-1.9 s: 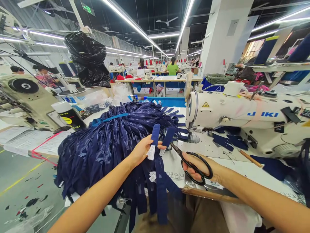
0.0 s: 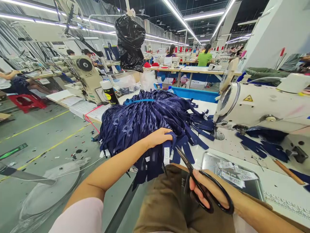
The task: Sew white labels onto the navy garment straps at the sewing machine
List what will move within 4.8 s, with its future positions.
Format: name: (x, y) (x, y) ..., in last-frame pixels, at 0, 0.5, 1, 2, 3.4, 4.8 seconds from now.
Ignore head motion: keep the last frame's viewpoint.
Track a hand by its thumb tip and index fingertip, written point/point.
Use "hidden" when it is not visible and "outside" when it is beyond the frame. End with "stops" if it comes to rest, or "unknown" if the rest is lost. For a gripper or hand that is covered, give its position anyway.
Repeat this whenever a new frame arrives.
black scissors: (199, 180) (193, 173) (186, 171) (193, 141) (198, 145) (198, 145)
navy strap with white label: (171, 138) (169, 138) (166, 140) (177, 137) (182, 134) (188, 142)
left hand: (173, 140)/(173, 141) (172, 140)/(171, 142) (169, 138)/(168, 140) (178, 128)/(178, 128) (183, 145)/(186, 145) (183, 149)/(180, 151)
right hand: (192, 169)/(191, 188) (186, 166)/(188, 183) (181, 162)/(178, 181) (180, 146)/(187, 146) (186, 144)/(190, 146) (188, 145)/(192, 149)

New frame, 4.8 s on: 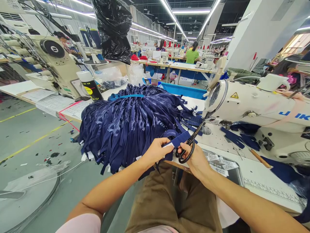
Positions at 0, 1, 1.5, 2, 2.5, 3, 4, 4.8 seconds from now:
black scissors: (190, 142) (195, 143) (180, 142) (177, 160) (174, 184) (189, 189) (183, 170) (198, 187)
navy strap with white label: (180, 140) (180, 145) (173, 155) (153, 119) (140, 93) stops
navy strap with white label: hidden hidden hidden hidden hidden (176, 137) (172, 134) (177, 154)
left hand: (175, 147)/(172, 149) (174, 153)/(171, 156) (168, 163)/(168, 165) (141, 97)/(139, 92) (185, 139)/(177, 139) (173, 141)/(171, 142) (174, 138)/(170, 141) (176, 156)/(178, 155)
right hand: (180, 143)/(184, 146) (185, 141)/(187, 141) (171, 146)/(176, 146) (167, 161)/(171, 162) (172, 193)/(175, 189) (181, 192)/(180, 196) (184, 160)/(173, 174) (198, 189)/(183, 192)

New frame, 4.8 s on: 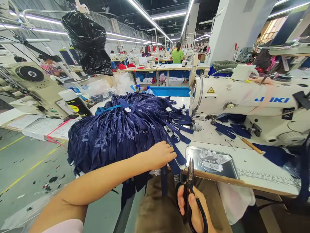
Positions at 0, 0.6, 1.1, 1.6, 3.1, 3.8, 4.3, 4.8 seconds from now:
black scissors: (190, 191) (180, 181) (173, 168) (171, 160) (191, 175) (201, 179) (173, 186) (170, 173)
navy strap with white label: (170, 159) (164, 129) (158, 129) (154, 128) hidden hidden (125, 101) (125, 101)
navy strap with white label: hidden (171, 133) (171, 133) (162, 130) hidden hidden hidden hidden
navy strap with white label: hidden hidden hidden hidden hidden (180, 129) (155, 131) (154, 133)
left hand: (168, 161)/(170, 159) (163, 133)/(164, 135) (158, 134)/(158, 133) (154, 134)/(156, 133) (138, 102)/(134, 91) (178, 139)/(177, 147) (157, 136)/(159, 137) (155, 139)/(155, 139)
right hand: (189, 193)/(178, 199) (179, 171)/(168, 184) (174, 157)/(165, 170) (174, 150)/(163, 164) (194, 174)/(179, 179) (203, 184)/(187, 187) (172, 186)/(164, 196) (168, 166)/(162, 182)

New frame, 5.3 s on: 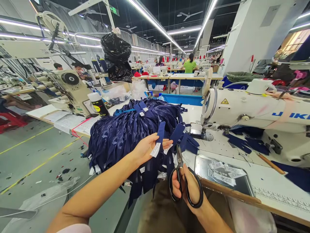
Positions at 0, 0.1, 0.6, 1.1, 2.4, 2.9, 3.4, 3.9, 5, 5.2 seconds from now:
black scissors: (182, 173) (183, 171) (182, 168) (184, 174) (184, 164) (187, 147) (187, 147) (192, 144) (236, 172) (237, 174)
navy strap with white label: (161, 133) (161, 134) (172, 137) (165, 132) (162, 133) (160, 135) (160, 136) (165, 142) hidden hidden
navy strap with white label: (177, 135) (178, 136) (184, 138) (177, 136) (174, 134) (171, 135) (171, 135) (173, 134) hidden hidden
left hand: (160, 137)/(162, 137) (160, 135)/(165, 137) (179, 151)/(180, 152) (176, 146)/(176, 147) (173, 145)/(172, 145) (172, 146)/(174, 144) (172, 147)/(172, 146) (176, 156)/(179, 148) (171, 112)/(171, 107) (185, 143)/(185, 145)
right hand: (185, 163)/(173, 178) (185, 161)/(175, 175) (184, 158)/(174, 174) (186, 165)/(174, 179) (185, 156)/(176, 168) (175, 145)/(178, 144) (175, 146)/(178, 145) (180, 144)/(181, 143) (213, 165)/(212, 163) (215, 167)/(215, 167)

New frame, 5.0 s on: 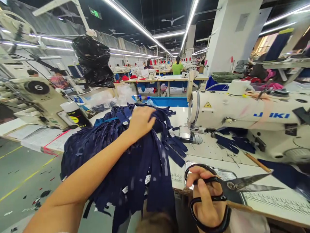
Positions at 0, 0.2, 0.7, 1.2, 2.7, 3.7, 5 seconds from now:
black scissors: (225, 189) (227, 191) (204, 194) (165, 202) (173, 178) (177, 149) (194, 161)
navy strap with white label: hidden (179, 145) (171, 134) (154, 140) (148, 141) (164, 145) (178, 142)
left hand: (155, 120)/(156, 114) (173, 152)/(174, 154) (161, 139)/(167, 143) (154, 145)/(152, 147) (150, 147)/(146, 149) (162, 162)/(161, 147) (162, 154)/(164, 156)
right hand: (200, 181)/(200, 179) (203, 183)/(203, 183) (203, 208)/(183, 186) (165, 209)/(155, 209) (175, 170)/(163, 183) (166, 148)/(170, 147) (178, 157)/(180, 156)

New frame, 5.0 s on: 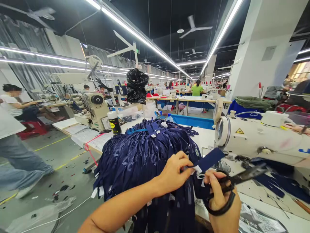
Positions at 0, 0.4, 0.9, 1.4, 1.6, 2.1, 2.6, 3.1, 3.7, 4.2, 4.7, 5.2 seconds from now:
black scissors: (229, 184) (267, 220) outside outside outside (260, 223) (217, 184) (220, 191) (218, 186) (225, 190) (268, 200) (265, 190)
navy strap with white label: (210, 160) (160, 123) hidden hidden hidden hidden hidden hidden hidden hidden hidden hidden
navy strap with white label: hidden hidden hidden hidden (202, 173) (200, 142) (193, 145) (186, 143) (195, 154) (196, 150) (185, 147) (186, 148)
navy strap with white label: hidden hidden hidden hidden hidden (212, 154) (210, 154) (201, 149) (205, 163) (207, 160) (199, 149) (200, 149)
left hand: (193, 169)/(195, 171) (162, 127)/(160, 130) (214, 170)/(210, 163) (204, 175)/(191, 182) (200, 174)/(204, 175) (199, 147)/(199, 148) (193, 151)/(194, 150) (186, 148)/(189, 148) (199, 164)/(202, 147) (203, 163)/(204, 164) (197, 159)/(193, 161) (198, 160)/(195, 162)
right hand: (210, 176)/(212, 175) (233, 202)/(235, 200) (268, 224)/(271, 225) (266, 228)/outside (261, 228)/outside (261, 230)/(233, 214) (214, 173)/(206, 195) (219, 179)/(208, 199) (215, 175)/(210, 192) (220, 173)/(214, 193) (261, 198)/(276, 210) (259, 189)/(260, 192)

